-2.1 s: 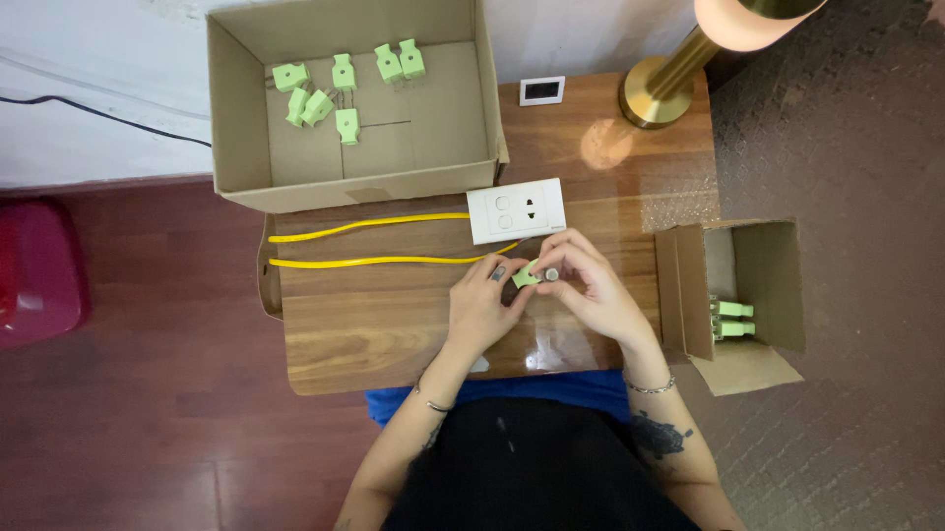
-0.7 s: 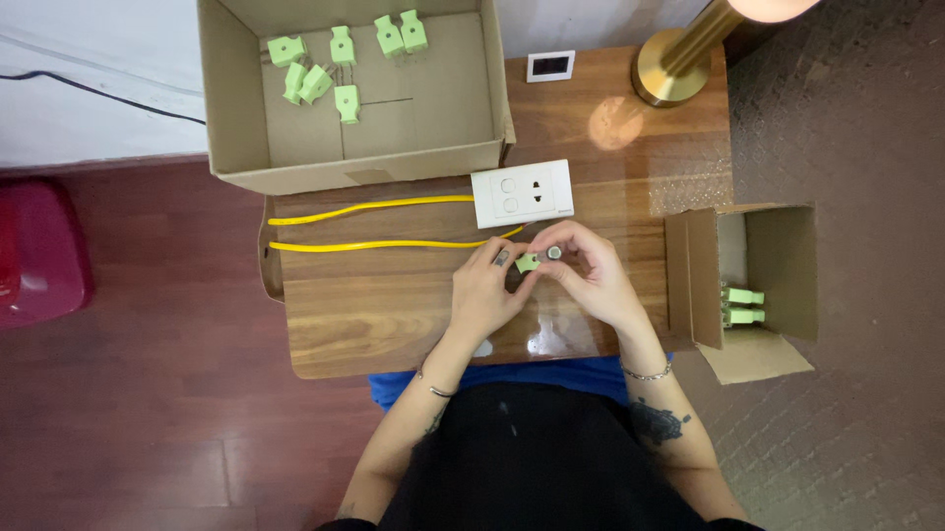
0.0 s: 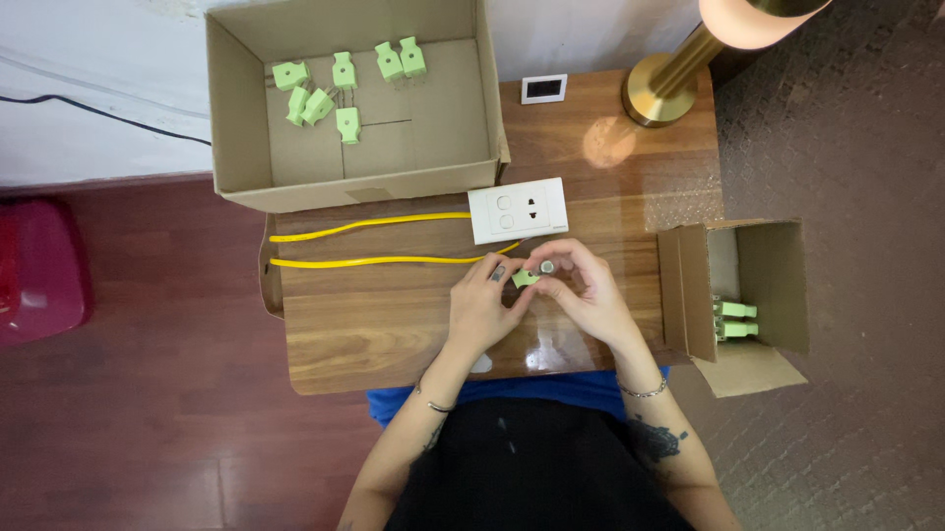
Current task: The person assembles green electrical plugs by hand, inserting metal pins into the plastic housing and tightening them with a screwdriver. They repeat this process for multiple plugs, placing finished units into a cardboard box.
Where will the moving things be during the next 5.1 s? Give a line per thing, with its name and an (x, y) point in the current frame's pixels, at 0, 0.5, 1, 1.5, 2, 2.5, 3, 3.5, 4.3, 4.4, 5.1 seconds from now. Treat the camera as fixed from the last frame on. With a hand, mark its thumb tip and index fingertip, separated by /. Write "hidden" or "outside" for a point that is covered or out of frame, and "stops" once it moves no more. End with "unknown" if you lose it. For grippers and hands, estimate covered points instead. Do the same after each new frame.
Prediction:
clear-handled tester screwdriver: (545, 268) (547, 271) (605, 265) (603, 231) stops
green plug cover half: (526, 277) (526, 276) (530, 273) (532, 274) (526, 275) (522, 275) (524, 275) (526, 292) (525, 291) (525, 291) (541, 262)
brass plug pin: hidden hidden (548, 260) (550, 262) (545, 266) (543, 269) (545, 266) (547, 283) stops
brass plug pin: hidden hidden (551, 269) (553, 271) (546, 276) (543, 279) (546, 275) (547, 292) stops
left hand: (533, 291)/(527, 268) (533, 290)/(527, 268) (533, 288)/(525, 267) (534, 290)/(527, 268) (525, 290)/(521, 266) (519, 293)/(515, 265) (522, 292)/(515, 267) (523, 308)/(519, 283) stops
right hand: (534, 282)/(530, 251) (537, 277)/(534, 258) (600, 265)/(610, 253) (605, 250)/(613, 256) (604, 255)/(605, 249) (556, 269)/(548, 256) (556, 267)/(549, 254) (555, 272)/(548, 264) (531, 304)/(531, 279) (532, 305)/(531, 280) (548, 277)/(548, 250)

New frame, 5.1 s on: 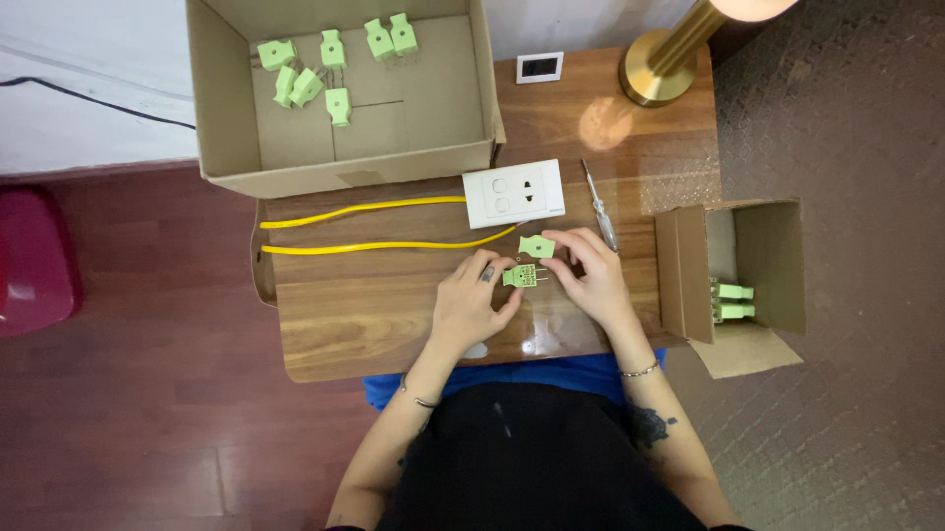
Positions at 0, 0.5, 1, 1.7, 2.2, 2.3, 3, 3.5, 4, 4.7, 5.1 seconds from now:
right hand: (543, 261)/(543, 234) (543, 257)/(536, 245) (545, 256)/(533, 245) (543, 257)/(532, 248) (543, 257)/(532, 252) (542, 258)/(531, 251) (545, 256)/(537, 249) (554, 255)/(551, 249) (555, 257)/(553, 248) (544, 270)/(543, 269) (547, 268)/(546, 267)

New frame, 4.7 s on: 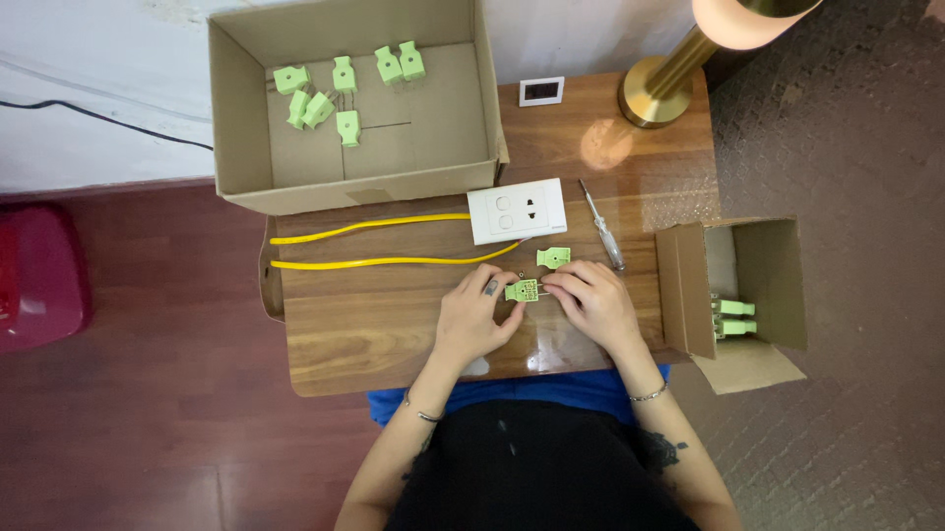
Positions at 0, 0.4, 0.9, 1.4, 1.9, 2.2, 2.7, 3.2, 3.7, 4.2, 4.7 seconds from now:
yellow electrical cable: (394, 260) (394, 260) (394, 260) (394, 260) (394, 260) (394, 260) (394, 260) (394, 260) (394, 268) (388, 277) (392, 285)
left hand: (521, 307)/(516, 285) (519, 307)/(516, 285) (519, 306)/(515, 285) (520, 306)/(515, 285) (519, 306)/(515, 284) (519, 306)/(515, 284) (519, 306)/(515, 285) (515, 300)/(511, 274) (504, 266)/(507, 261) (491, 286)/(494, 282) (501, 300)/(504, 297)
right hand: (546, 285)/(546, 284) (549, 284)/(548, 283) (561, 280)/(560, 277) (561, 277)/(561, 276) (542, 294)/(542, 292) (545, 294)/(544, 293) (555, 281)/(555, 280) (537, 297)/(538, 280) stops

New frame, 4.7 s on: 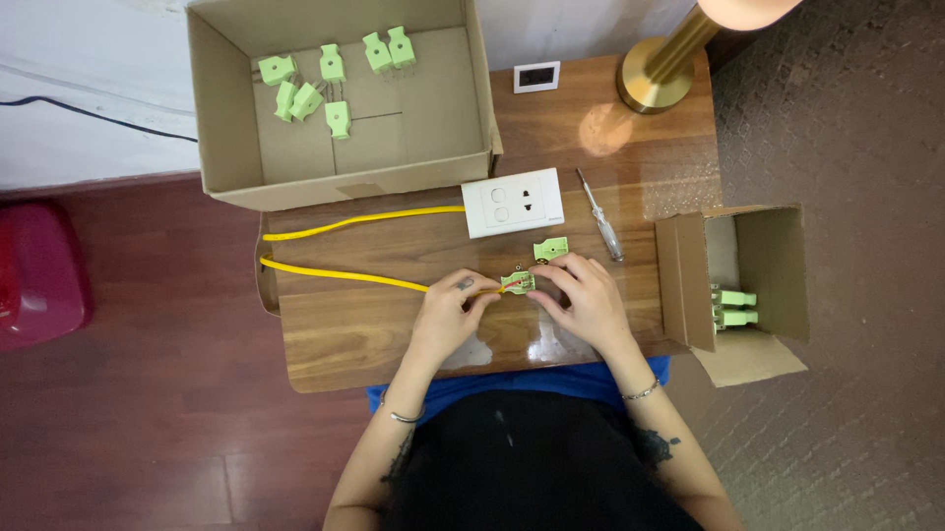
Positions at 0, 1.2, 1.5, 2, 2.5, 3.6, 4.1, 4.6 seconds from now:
right hand: (528, 291)/(532, 272) (531, 288)/(533, 269) (532, 288)/(533, 269) (555, 273)/(552, 268) (554, 275)/(552, 272) (543, 287)/(539, 289) (549, 273)/(544, 267) (548, 273)/(546, 269)

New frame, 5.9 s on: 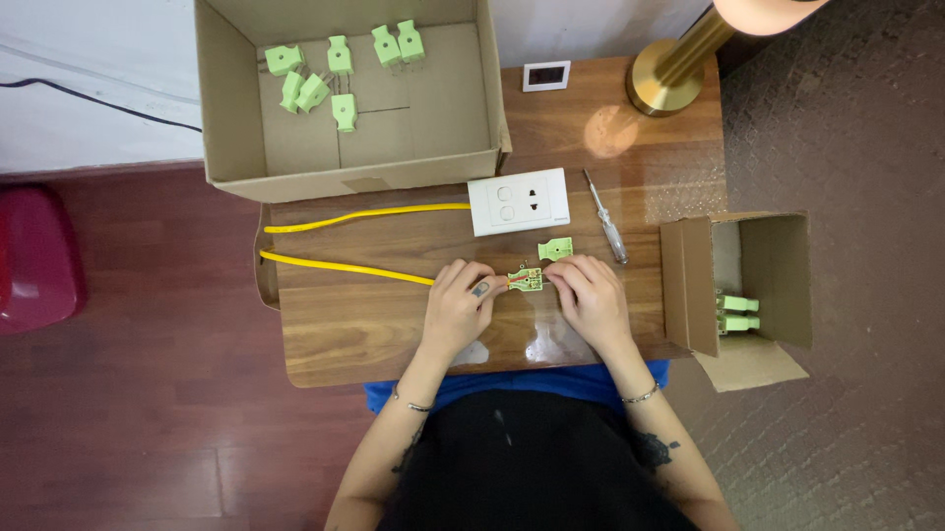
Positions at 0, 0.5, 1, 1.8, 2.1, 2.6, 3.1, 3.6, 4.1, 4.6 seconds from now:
green plug cover half: (555, 249) (555, 249) (555, 249) (555, 249) (555, 249) (556, 248) (554, 250) (558, 251) (557, 250) (530, 280)
right hand: (551, 275)/(548, 275) (555, 274)/(548, 276) (556, 275)/(546, 278) (540, 281)/(540, 277) (540, 283)/(539, 275) (564, 266)/(559, 255) (561, 264)/(557, 248) (559, 263)/(560, 238) (558, 265)/(564, 238) (533, 293)/(532, 267)

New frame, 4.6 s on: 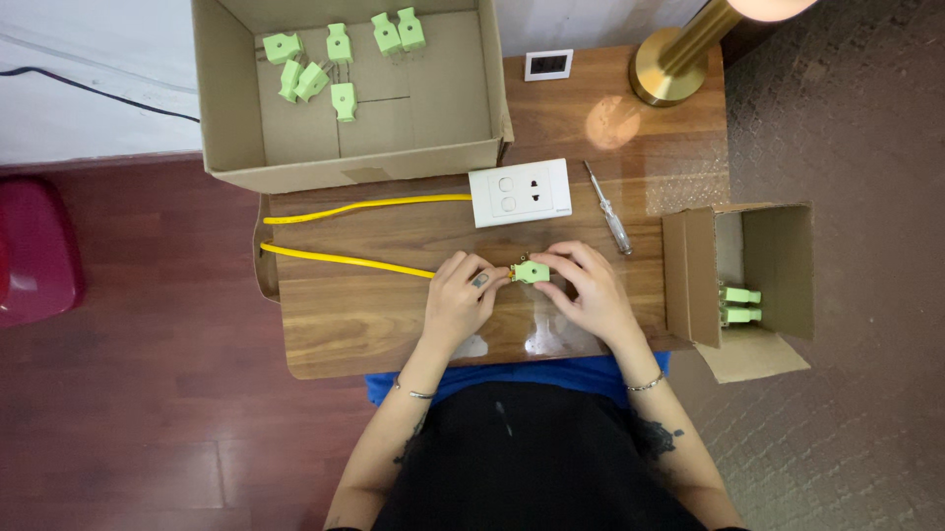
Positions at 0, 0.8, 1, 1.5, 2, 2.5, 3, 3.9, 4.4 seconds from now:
left hand: (506, 274)/(506, 274) (506, 273)/(506, 274) (506, 277)/(506, 275) (527, 287)/(528, 268) (527, 280)/(526, 281) (519, 282)/(523, 284) (510, 273)/(521, 274) (505, 263)/(504, 255) (506, 259)/(503, 256)
right hand: (535, 284)/(534, 258) (530, 282)/(529, 261) (530, 283)/(530, 263) (533, 289)/(530, 276) (540, 282)/(538, 274) (536, 285)/(539, 281) (532, 285)/(532, 266) stops

